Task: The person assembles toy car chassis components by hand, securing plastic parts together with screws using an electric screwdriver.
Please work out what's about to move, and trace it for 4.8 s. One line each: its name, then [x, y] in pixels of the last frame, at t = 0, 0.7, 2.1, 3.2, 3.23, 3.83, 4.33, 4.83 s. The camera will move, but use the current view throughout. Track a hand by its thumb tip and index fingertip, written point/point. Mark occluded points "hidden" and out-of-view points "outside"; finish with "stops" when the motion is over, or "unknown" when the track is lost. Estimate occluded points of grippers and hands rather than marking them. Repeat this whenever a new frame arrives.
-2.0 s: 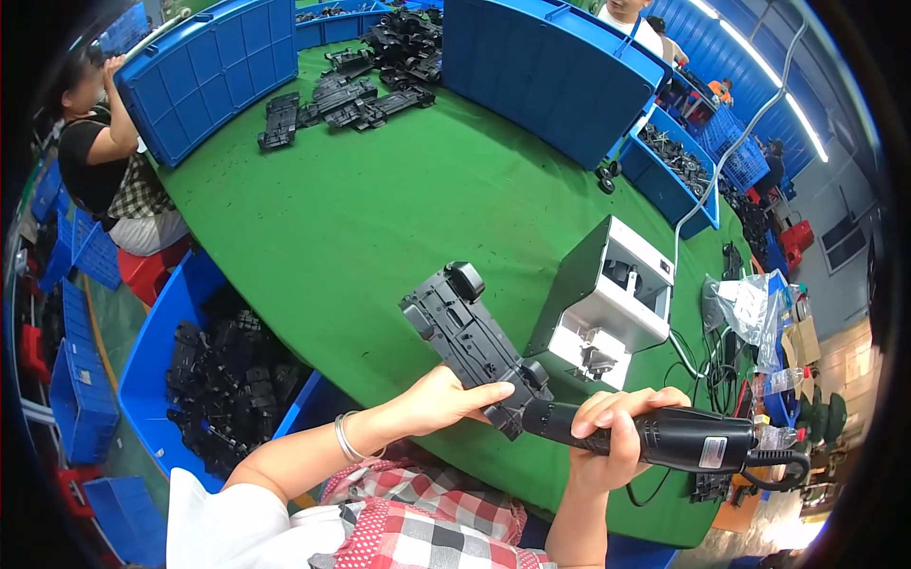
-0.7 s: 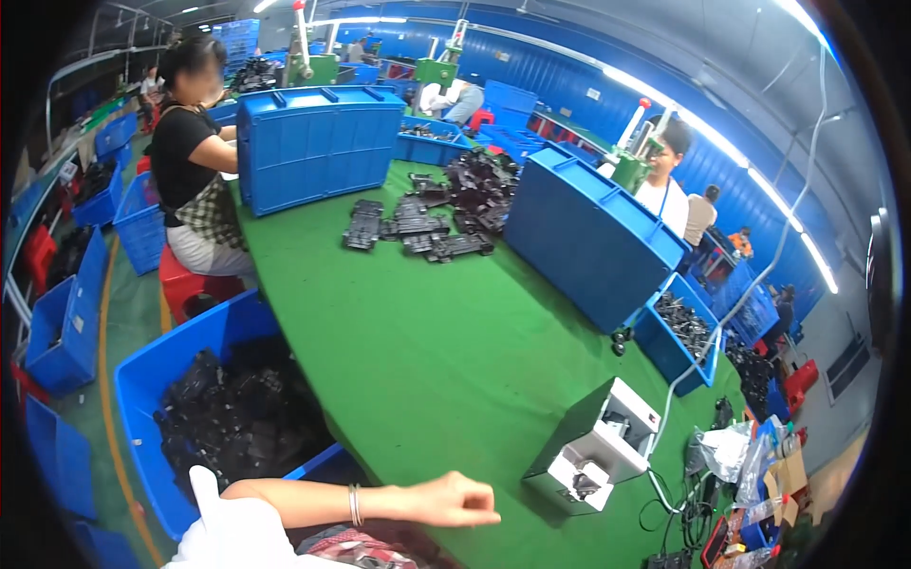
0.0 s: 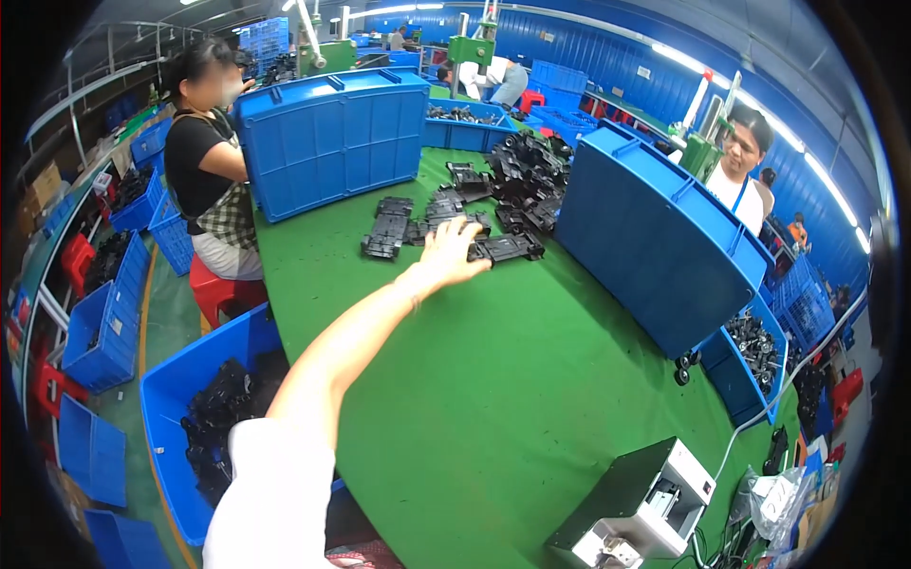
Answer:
black toy car chassis: [387, 228] [387, 228] [403, 427] outside outside outside stops
black toy car chassis: [505, 249] [529, 412] [523, 450] stops
black toy car chassis: [444, 218] [506, 337] [507, 368] stops
black toy car chassis: hidden [484, 360] hidden [496, 377] stops
left hand: [483, 266]/[475, 227] [530, 301]/[514, 280] [411, 371]/[474, 388] outside/[526, 565] outside/[527, 565] outside outside outside

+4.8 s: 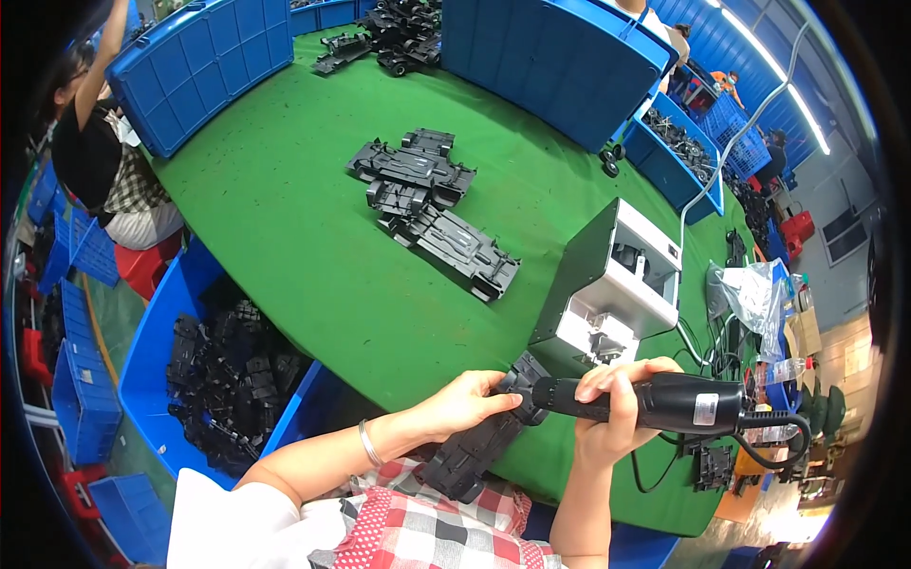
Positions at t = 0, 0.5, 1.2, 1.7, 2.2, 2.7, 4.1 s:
black electric screwdriver: [648, 401] [759, 313] [705, 359] [640, 402] [631, 432] [705, 364] [663, 443]
black toy car chassis: [488, 430] [490, 430] [489, 429] [484, 431] [489, 434] [477, 417] [476, 355]
left hand: [522, 400]/[525, 398] [519, 400]/[525, 393] [519, 402]/[525, 396] [521, 402]/[526, 398] [518, 410]/[523, 403] [470, 472]/[496, 436] [503, 415]/[509, 364]
right hand: [619, 377]/[658, 358] [756, 285]/[780, 291] [681, 342]/[708, 328] [615, 379]/[649, 359] [571, 417]/[619, 389] [678, 332]/[709, 322] [640, 440]/[675, 406]

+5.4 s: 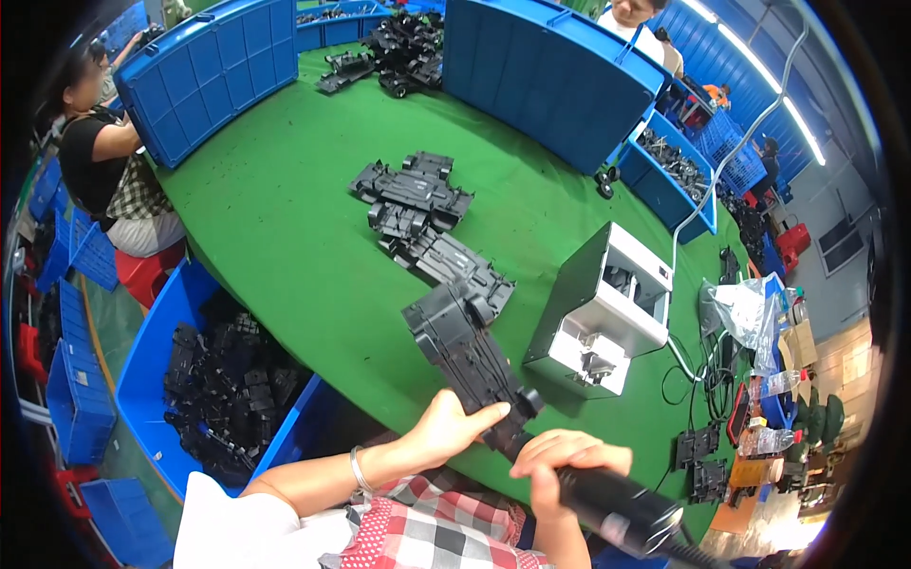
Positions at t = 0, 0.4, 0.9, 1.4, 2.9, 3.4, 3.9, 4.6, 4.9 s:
black electric screwdriver: [598, 494] [641, 479] [671, 495] [693, 506] [628, 436] [691, 379] [621, 419] [686, 377] [658, 427]
black toy car chassis: [470, 363] [527, 442] hidden hidden hidden hidden hidden hidden hidden
black toy car chassis: [458, 267] [458, 267] [458, 267] [499, 279] [472, 456] [469, 463] [466, 466] [480, 435] [464, 374]
left hand: [507, 414]/[506, 380] [533, 487]/[542, 465] [511, 364]/[541, 314] [487, 306]/[517, 207] [511, 414]/[516, 414] [512, 425]/[520, 425] [514, 427]/[522, 426] [455, 480]/[476, 462] [468, 419]/[480, 393]
right hand: [528, 467]/[581, 454] [612, 487]/[623, 457] outside [683, 500]/[696, 483] [587, 417]/[626, 405] [667, 354]/[692, 346] [583, 397]/[621, 383] [666, 345]/[694, 337] [650, 406]/[679, 381]

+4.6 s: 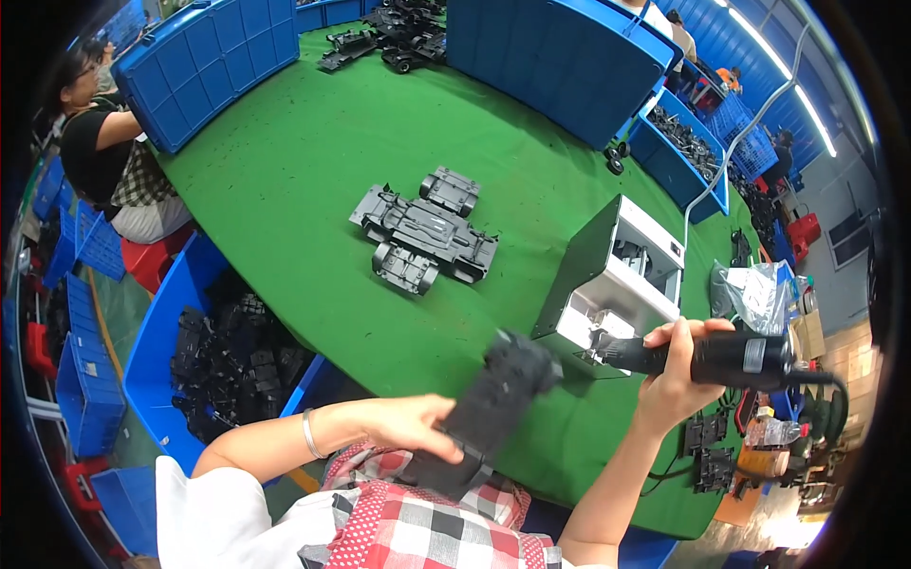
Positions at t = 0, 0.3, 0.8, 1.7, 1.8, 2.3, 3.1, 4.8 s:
black electric screwdriver: [700, 358] [671, 409] [630, 435] [638, 434] [634, 434] [642, 464] hidden [622, 411]
black toy car chassis: [487, 413] [472, 348] [489, 354] [490, 338] [491, 336] [514, 370] hidden hidden
left hand: [459, 460]/[482, 441] [475, 396]/[487, 370] [494, 401]/[499, 398] [504, 375]/[512, 392] [505, 374]/[512, 390] [519, 407]/[515, 431] [506, 412]/[503, 403] [476, 419]/[476, 409]
right hand: [680, 323]/[709, 316] [664, 386]/[693, 362] [569, 411]/[615, 396] [612, 415]/[650, 391] [605, 417]/[643, 396] [600, 460]/[636, 427] [651, 516]/[663, 514] [630, 385]/[626, 389]

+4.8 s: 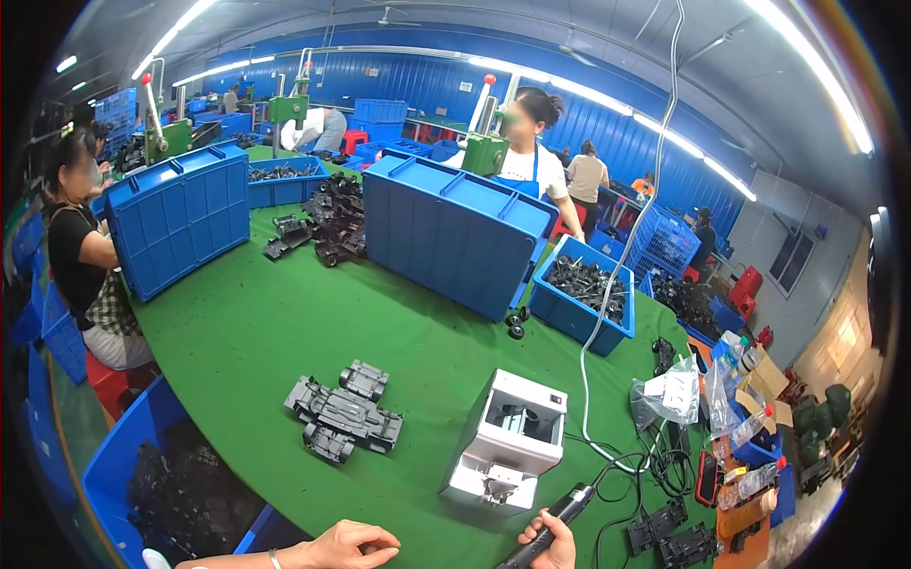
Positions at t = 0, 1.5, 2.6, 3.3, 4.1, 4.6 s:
large blue bin of chassis: [178, 491] [169, 508] [179, 504] stops
bunch of black toy chassis: hidden hidden [167, 529] [143, 509] [320, 356] [320, 356]
left hand: [398, 553]/[397, 546] [227, 565]/[217, 560] [177, 549]/[156, 554] [130, 523]/[115, 505] [221, 554]/[199, 548] [196, 525]/[169, 503]
right hand: [547, 510]/[545, 514] [576, 535]/[589, 531] outside [181, 541]/[173, 491] [289, 489]/[290, 488] [297, 497]/[297, 495]

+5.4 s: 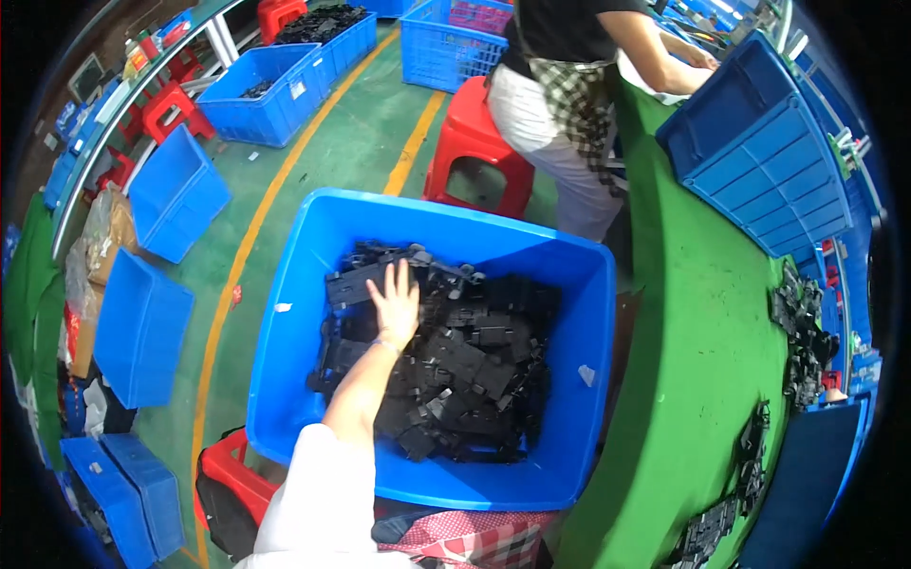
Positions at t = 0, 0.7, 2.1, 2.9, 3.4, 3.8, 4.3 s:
bunch of black toy chassis: [391, 287] [398, 286] [740, 496] [759, 474] stops
left hand: [409, 303]/[410, 286] [404, 315]/[408, 297] [722, 537]/[740, 537] [368, 429]/[376, 374] [366, 402]/[391, 372] [367, 389]/[403, 328] [366, 383]/[403, 319]

